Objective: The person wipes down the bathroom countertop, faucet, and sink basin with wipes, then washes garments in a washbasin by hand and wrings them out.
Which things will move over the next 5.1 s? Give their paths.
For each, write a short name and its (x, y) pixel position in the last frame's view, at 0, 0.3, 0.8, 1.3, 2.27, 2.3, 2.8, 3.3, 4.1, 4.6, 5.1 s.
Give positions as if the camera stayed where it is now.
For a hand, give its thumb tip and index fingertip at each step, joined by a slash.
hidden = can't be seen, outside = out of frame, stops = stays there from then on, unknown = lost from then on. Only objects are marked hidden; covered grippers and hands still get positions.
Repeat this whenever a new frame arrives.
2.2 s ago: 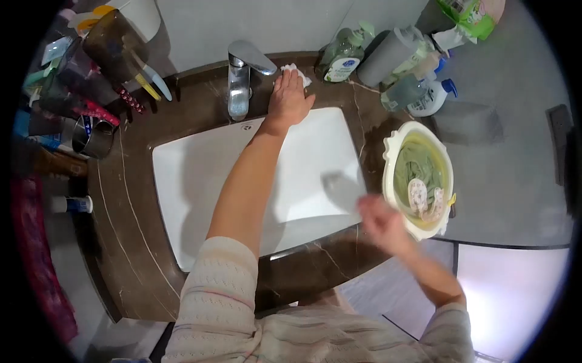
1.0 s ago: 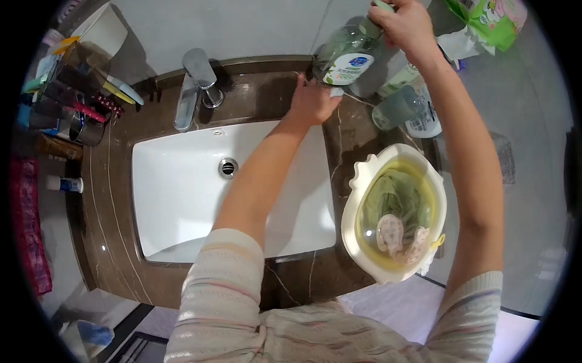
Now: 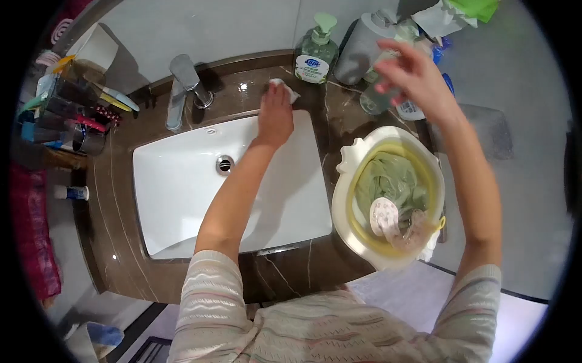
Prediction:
crumpled white wipe: (284, 90) (334, 101) (322, 104) (241, 91) (264, 89) (270, 92) (354, 97) (338, 102) (344, 90) (348, 100) (329, 136)
clear blue-green bottle: (378, 96) (378, 96) (378, 96) (378, 96) (378, 96) (378, 96) (388, 89) (396, 92) stops
tall gray bottle: (362, 49) (362, 49) (362, 49) (362, 49) (362, 49) (362, 49) (362, 49) (362, 49) (363, 45) (360, 51) (349, 55)
left hand: (287, 108)/(283, 90) (332, 114)/(338, 105) (322, 118)/(323, 107) (246, 93)/(234, 80) (274, 106)/(268, 90) (279, 108)/(274, 92) (355, 111)/(359, 101) (338, 118)/(338, 103) (360, 109)/(345, 87) (359, 124)/(357, 102) (334, 162)/(338, 146)
right hand: (384, 68)/(379, 48) (429, 192)/(425, 176) (401, 166)/(393, 160) (331, 23)/(343, 6) (346, 24)/(347, 12) (357, 23)/(356, 10) (404, 74)/(409, 62) (409, 61)/(414, 44) (381, 10)/(396, 15) (376, 8)/(390, 18) (373, 20)/(386, 15)

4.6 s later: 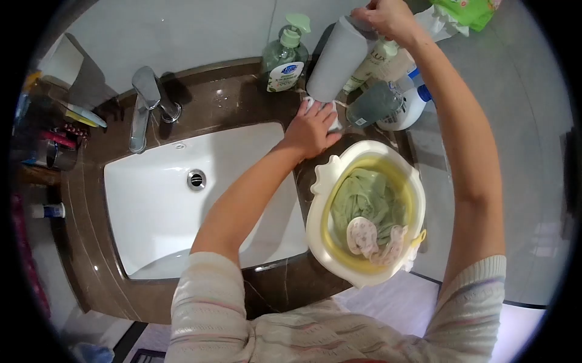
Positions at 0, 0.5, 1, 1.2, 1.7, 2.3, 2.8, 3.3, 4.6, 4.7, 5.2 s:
crumpled white wipe: (324, 112) (303, 151) (207, 221) (181, 210) (178, 227) (153, 213) hidden hidden hidden hidden hidden
left hand: (336, 137)/(333, 113) (309, 179)/(313, 162) (204, 189)/(207, 196) (170, 188)/(174, 187) (172, 216)/(179, 212) (145, 192)/(144, 210) (147, 199)/(142, 208) (155, 203)/(158, 221) (195, 239)/(196, 227) (235, 248)/(238, 233) (333, 247)/(324, 245)
right hand: (360, 13)/(374, 24) (356, 26)/(371, 20) (356, 180)/(349, 169) (253, 258)/(249, 246) (178, 223)/(182, 219) (245, 237)/(254, 237) (248, 237)/(255, 236) (247, 239)/(254, 237) (390, 288)/(379, 284) (399, 278)/(385, 270) (388, 262)/(380, 247)

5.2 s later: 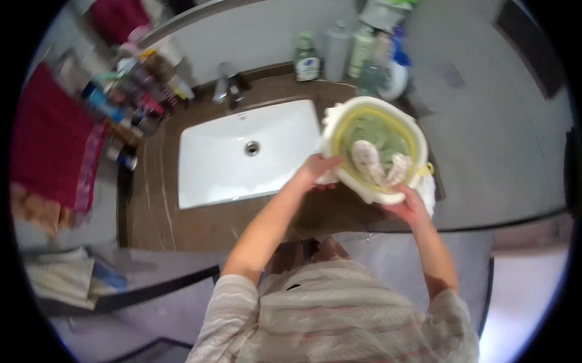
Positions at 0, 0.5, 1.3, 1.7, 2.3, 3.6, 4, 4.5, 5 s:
crumpled white wipe: hidden hidden hidden hidden (231, 165) (351, 153) (271, 183) (316, 206) (369, 186)
white and yellow washbasin: (374, 150) (343, 155) (167, 172) (152, 168) stops
left hand: (341, 159)/(338, 166) (306, 178)/(307, 178) (152, 203)/(153, 201) (136, 198)/(142, 196) (222, 169)/(233, 159) (214, 205)/(210, 201) stops
right hand: (397, 187)/(390, 178) (371, 194)/(367, 183) (183, 180)/(187, 172) (162, 175)/(164, 174) (232, 172)/(236, 162) (355, 153)/(356, 149) (277, 184)/(279, 178) (312, 218)/(315, 212) (361, 188)/(368, 187)

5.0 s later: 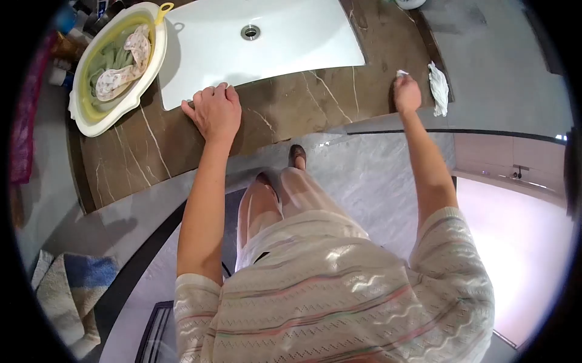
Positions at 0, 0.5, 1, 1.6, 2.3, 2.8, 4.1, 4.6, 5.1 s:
crumpled white wipe: (402, 74) (375, 72) (375, 72) (375, 71) (287, 52) (252, 55) (166, 120) stops
left hand: (227, 90)/(222, 88) (229, 92)/(225, 89) (230, 90)/(225, 87) (242, 92)/(226, 82) (282, 89)/(264, 70) (256, 53)/(245, 43) (163, 124)/(159, 107) stops
right hand: (396, 75)/(399, 76) (375, 80)/(377, 77) (375, 80)/(376, 75) (374, 80)/(376, 75) (291, 50)/(287, 49) (258, 48)/(260, 48) (251, 30)/(257, 29) (251, 29)/(261, 31) (251, 29)/(263, 30)

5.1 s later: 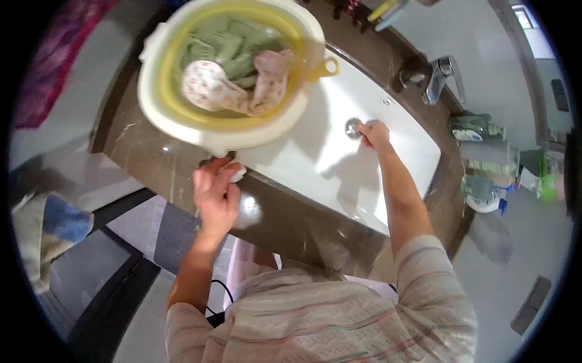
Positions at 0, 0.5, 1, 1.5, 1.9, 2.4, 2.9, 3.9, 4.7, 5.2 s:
crumpled white wipe: (236, 173) (235, 168) (172, 147) stops
left hand: (230, 185)/(237, 167) (221, 188)/(220, 170) (151, 279)/(149, 267) (95, 237)/(91, 227) (77, 202)/(76, 192) (66, 136)/(66, 127) (73, 117)/(69, 99) (131, 256)/(139, 247) (146, 130)/(149, 109) (163, 52)/(158, 30)
right hand: (359, 126)/(365, 137) (351, 147)/(351, 154) (234, 223)/(237, 214) (93, 245)/(89, 231) (94, 227)/(110, 222) (90, 248)/(96, 243) (94, 249)/(102, 248) (90, 245)/(87, 224) (340, 226)/(337, 214) (297, 91)/(290, 96)

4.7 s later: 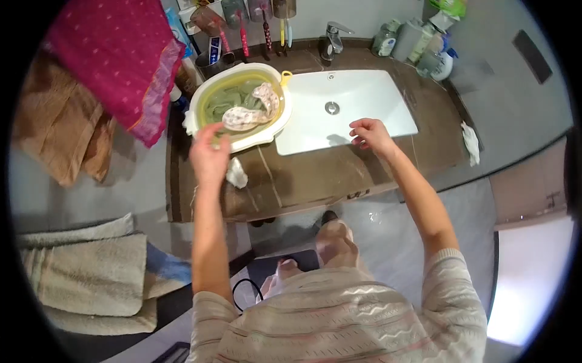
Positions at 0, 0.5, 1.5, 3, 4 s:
white and yellow washbasin: (239, 106) (241, 108) (302, 94) (340, 111) (340, 111)
green garment: (233, 99) (233, 99) (233, 99) (332, 104) (330, 100)
pink patterned bib: (252, 113) (252, 113) (252, 113) (350, 128) hidden
left hand: (224, 138)/(221, 127) (197, 126)/(182, 119) (258, 97)/(248, 93) (339, 106)/(318, 111) (322, 90)/(329, 99)
right hand: (358, 132)/(352, 130) (281, 90)/(280, 101) (342, 96)/(333, 92) (346, 114)/(345, 109) (336, 100)/(334, 100)

